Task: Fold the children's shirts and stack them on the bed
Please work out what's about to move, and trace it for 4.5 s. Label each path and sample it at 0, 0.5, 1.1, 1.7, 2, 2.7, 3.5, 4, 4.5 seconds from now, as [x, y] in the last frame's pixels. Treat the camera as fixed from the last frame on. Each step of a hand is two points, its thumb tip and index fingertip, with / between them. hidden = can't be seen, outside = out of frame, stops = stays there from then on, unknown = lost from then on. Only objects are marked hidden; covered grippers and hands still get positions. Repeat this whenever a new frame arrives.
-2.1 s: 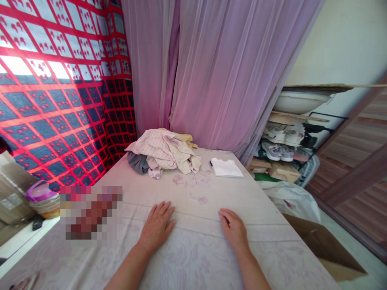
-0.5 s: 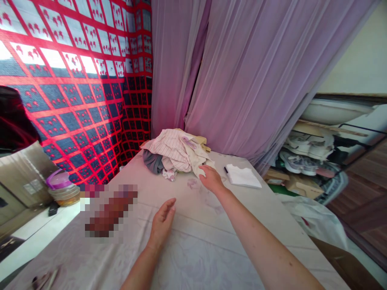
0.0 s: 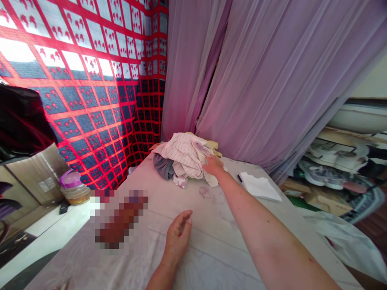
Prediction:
cream patterned children's shirt: [206, 158] [214, 165] [215, 203] [214, 212] [215, 213] [216, 196] [211, 243] [208, 239] [207, 240]
left hand: [190, 220]/[192, 213] [190, 220]/[192, 213] [203, 233]/[202, 223] [216, 258]/[205, 247] [203, 243]/[204, 239] [190, 167]/[188, 166] [196, 206]/[196, 205] [178, 201]/[184, 196] [177, 195]/[173, 194]
right hand: [203, 165]/[204, 157] [225, 168]/[223, 164] [220, 251]/[213, 252] [219, 201]/[215, 200] [218, 189]/[215, 191] [256, 185]/[252, 189] [258, 225]/[255, 219] [285, 213]/[278, 203] [244, 204]/[240, 197]

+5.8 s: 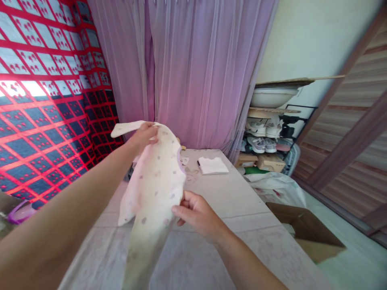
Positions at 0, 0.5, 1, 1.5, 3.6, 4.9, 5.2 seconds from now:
cream patterned children's shirt: [155, 184] [171, 201] [167, 200] [171, 208] [177, 216] [176, 213] [175, 211]
left hand: [158, 129]/[156, 125] [145, 184]/[145, 179] [133, 199]/[128, 200] [133, 227]/[130, 224] [163, 201]/[156, 190] [149, 226]/[153, 213] [142, 241]/[145, 237]
right hand: [171, 210]/[171, 207] [210, 209]/[209, 211] [190, 228]/[187, 217] [211, 225]/[210, 226] [198, 175]/[199, 173] [221, 250]/[213, 244] [212, 219]/[212, 226]

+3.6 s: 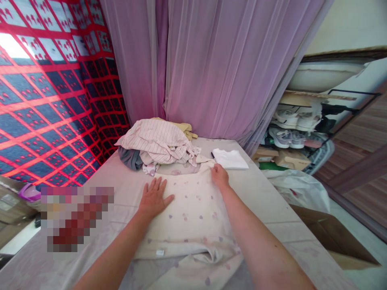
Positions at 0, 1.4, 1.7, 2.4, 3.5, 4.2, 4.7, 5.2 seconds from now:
cream patterned children's shirt: [187, 211] [189, 211] [188, 211] [188, 201] stops
left hand: [173, 195]/[165, 181] [159, 223]/[162, 208] [151, 243]/[154, 236] [150, 218]/[152, 217] [149, 209]/[147, 202] [148, 212]/[147, 199] [153, 216]/[153, 204] [176, 240]/[177, 216]
right hand: [213, 168]/[213, 166] [243, 262]/[232, 252] [233, 226]/[232, 232] [216, 225]/[212, 225] unknown

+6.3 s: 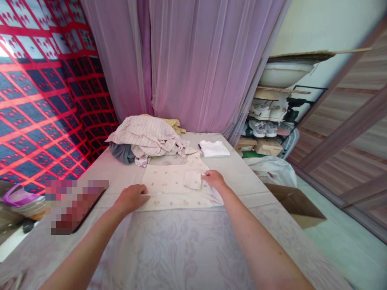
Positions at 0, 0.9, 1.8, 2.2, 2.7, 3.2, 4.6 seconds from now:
left hand: [146, 196]/[144, 196] [148, 191]/[148, 191] [147, 191]/[147, 187] [144, 193]/[143, 185] [173, 209]/[173, 194] [170, 210]/[171, 195] [165, 207]/[156, 192]
right hand: [203, 176]/[204, 178] [218, 175]/[216, 176] [223, 197]/[220, 191] [223, 200]/[221, 194] [194, 214]/[193, 197] [202, 212]/[202, 196] [215, 187]/[214, 184]

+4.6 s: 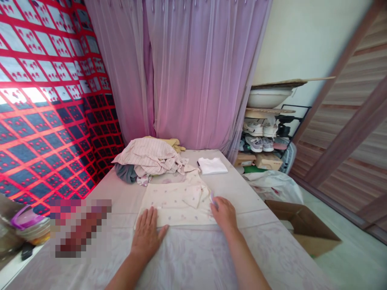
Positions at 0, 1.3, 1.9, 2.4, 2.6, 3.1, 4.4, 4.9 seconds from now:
left hand: [165, 226]/[156, 211] [173, 180]/[173, 179] [158, 212]/[161, 210] [158, 217]/[161, 216] [158, 216]/[161, 213] [177, 220]/[178, 208] stops
right hand: [214, 205]/[213, 201] [213, 211]/[211, 208] [216, 216]/[210, 217] [213, 215]/[211, 220] [212, 208]/[211, 212] [184, 222]/[183, 208] [216, 210]/[214, 208] [192, 219]/[190, 206]

